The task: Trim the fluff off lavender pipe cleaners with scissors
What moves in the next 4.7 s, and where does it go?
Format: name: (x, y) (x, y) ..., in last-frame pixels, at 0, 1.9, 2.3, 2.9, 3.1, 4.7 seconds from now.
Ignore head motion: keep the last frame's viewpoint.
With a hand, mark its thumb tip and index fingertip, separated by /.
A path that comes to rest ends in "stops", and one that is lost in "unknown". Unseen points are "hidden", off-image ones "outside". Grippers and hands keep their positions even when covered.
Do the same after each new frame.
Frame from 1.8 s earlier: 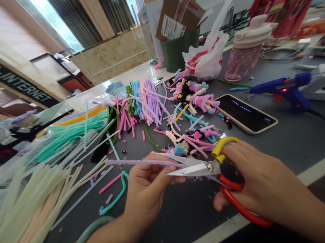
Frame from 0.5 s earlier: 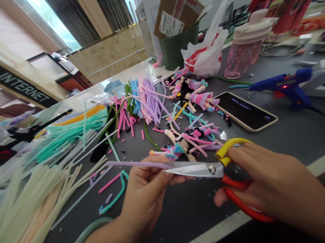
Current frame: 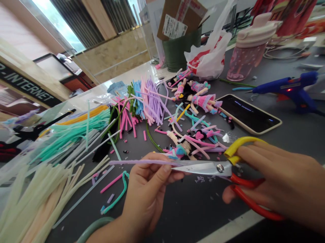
lavender pipe cleaner: (170, 163) (179, 166) (179, 167) (180, 167) (180, 168) (182, 170)
left hand: (184, 165)/(173, 165) (190, 165)/(179, 167) (188, 166)/(177, 167) (190, 169)/(180, 168) (192, 170)/(181, 170) (194, 169)/(190, 170)
right hand: (221, 187)/(240, 171) (226, 194)/(239, 172) (227, 193)/(239, 171) (231, 196)/(244, 177) (232, 195)/(244, 174) (225, 191)/(240, 175)

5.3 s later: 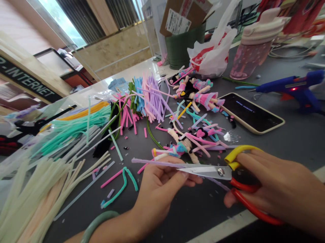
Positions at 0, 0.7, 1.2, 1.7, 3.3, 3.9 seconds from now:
scissors with red and yellow handles: (221, 172) (228, 167) (235, 165) (243, 162) hidden (261, 149)
lavender pipe cleaner: (181, 167) (182, 164) (177, 164) (181, 163) (171, 165) (175, 165)
left hand: (196, 170)/(191, 169) (184, 159)/(189, 165) (186, 162)/(188, 163) (184, 159)/(185, 162) (173, 154)/(168, 166) (179, 155)/(171, 168)
right hand: (222, 190)/(236, 176) (230, 189)/(243, 173) unknown

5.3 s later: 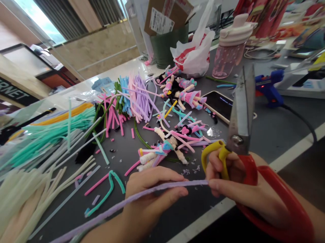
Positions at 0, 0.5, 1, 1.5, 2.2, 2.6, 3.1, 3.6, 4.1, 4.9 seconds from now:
scissors with red and yellow handles: (238, 140) (240, 140) (239, 145) (237, 146) (218, 172) (214, 174) (211, 176) (211, 178) (212, 177) (215, 168)
lavender pipe cleaner: (142, 194) (145, 195) (140, 187) (144, 194) (137, 194) (125, 193) (120, 187) (121, 186) (127, 183) (128, 170)
left hand: (187, 187)/(188, 186) (184, 185)/(189, 192) (183, 183)/(190, 188) (186, 185)/(193, 190) (175, 179)/(184, 187) (177, 176)/(183, 186) (177, 177)/(181, 188) (176, 176)/(181, 188) (173, 177)/(176, 185) (175, 175)/(171, 170)
right hand: (205, 182)/(215, 180) (206, 183)/(215, 181) (203, 181)/(216, 180) (203, 182)/(214, 183) (213, 194)/(218, 171) (209, 194)/(219, 167) (205, 194)/(222, 174) (210, 199)/(230, 181) (216, 193)/(231, 182) (220, 175)/(227, 174)

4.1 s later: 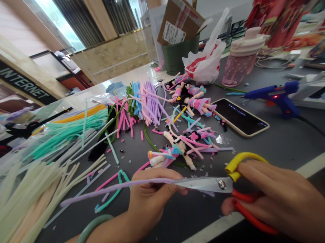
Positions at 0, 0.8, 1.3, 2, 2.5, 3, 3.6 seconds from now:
scissors with red and yellow handles: (222, 184) (225, 176) (226, 178) (213, 184) stops
lavender pipe cleaner: (142, 182) (144, 168) (143, 176) (141, 184) (142, 181) (147, 172) (152, 170)
left hand: (185, 180)/(189, 188) (187, 178)/(184, 172) (187, 178)/(187, 181) (185, 179)/(188, 186) (193, 186)/(186, 185) (195, 186)/(184, 180) (194, 182)/(182, 177)
right hand: (226, 201)/(243, 191) (231, 184)/(238, 183) (232, 186)/(240, 181) (210, 210)/(217, 182) (203, 221)/(217, 176) (205, 208)/(222, 180) (204, 213)/(227, 188)

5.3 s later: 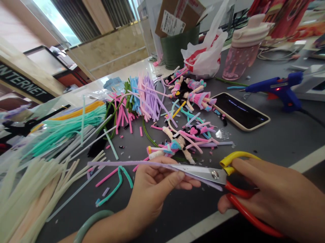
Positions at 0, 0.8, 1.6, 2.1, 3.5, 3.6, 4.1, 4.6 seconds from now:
scissors with red and yellow handles: (215, 175) hidden (212, 182) (212, 181) (213, 178) (213, 178) (213, 174) (215, 171)
lavender pipe cleaner: (156, 164) (152, 161) (140, 172) (141, 172) (150, 163) (150, 163) (156, 160) (161, 159)
left hand: (193, 172)/(186, 172) (194, 173)/(192, 175) (196, 181)/(194, 180) (196, 181)/(196, 180) (194, 175)/(197, 175) (195, 177)/(197, 177) (193, 171)/(192, 175) (185, 166)/(184, 167)

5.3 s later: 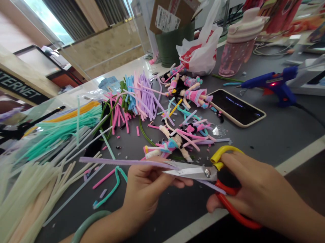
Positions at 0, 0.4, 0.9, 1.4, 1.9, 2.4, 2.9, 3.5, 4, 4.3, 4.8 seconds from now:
scissors with red and yellow handles: (207, 173) (207, 173) (207, 172) (207, 172) (210, 167) (208, 169) (206, 171) (206, 171) (206, 171) (205, 170) (203, 173)
lavender pipe cleaner: (155, 164) (156, 163) (159, 163) (160, 162) (166, 158) (164, 162) (167, 165) (167, 164) (167, 164) (169, 164) (171, 168)
left hand: (187, 170)/(182, 171) (185, 169)/(185, 169) (185, 168)/(185, 169) (184, 169)/(183, 168) (181, 164)/(179, 162) (180, 167)/(179, 165) (185, 171)/(182, 170) (185, 170)/(182, 169) (187, 169)/(184, 169) (186, 168)/(184, 170) (189, 173)/(190, 173)
right hand: (203, 206)/(222, 176) (205, 202)/(224, 179) (206, 200)/(226, 182) (207, 195)/(227, 182) (208, 192)/(229, 177) (207, 195)/(222, 170) (204, 198)/(221, 174) (201, 195)/(221, 178) (202, 194)/(223, 180) (204, 193)/(223, 180) (202, 198)/(216, 173)

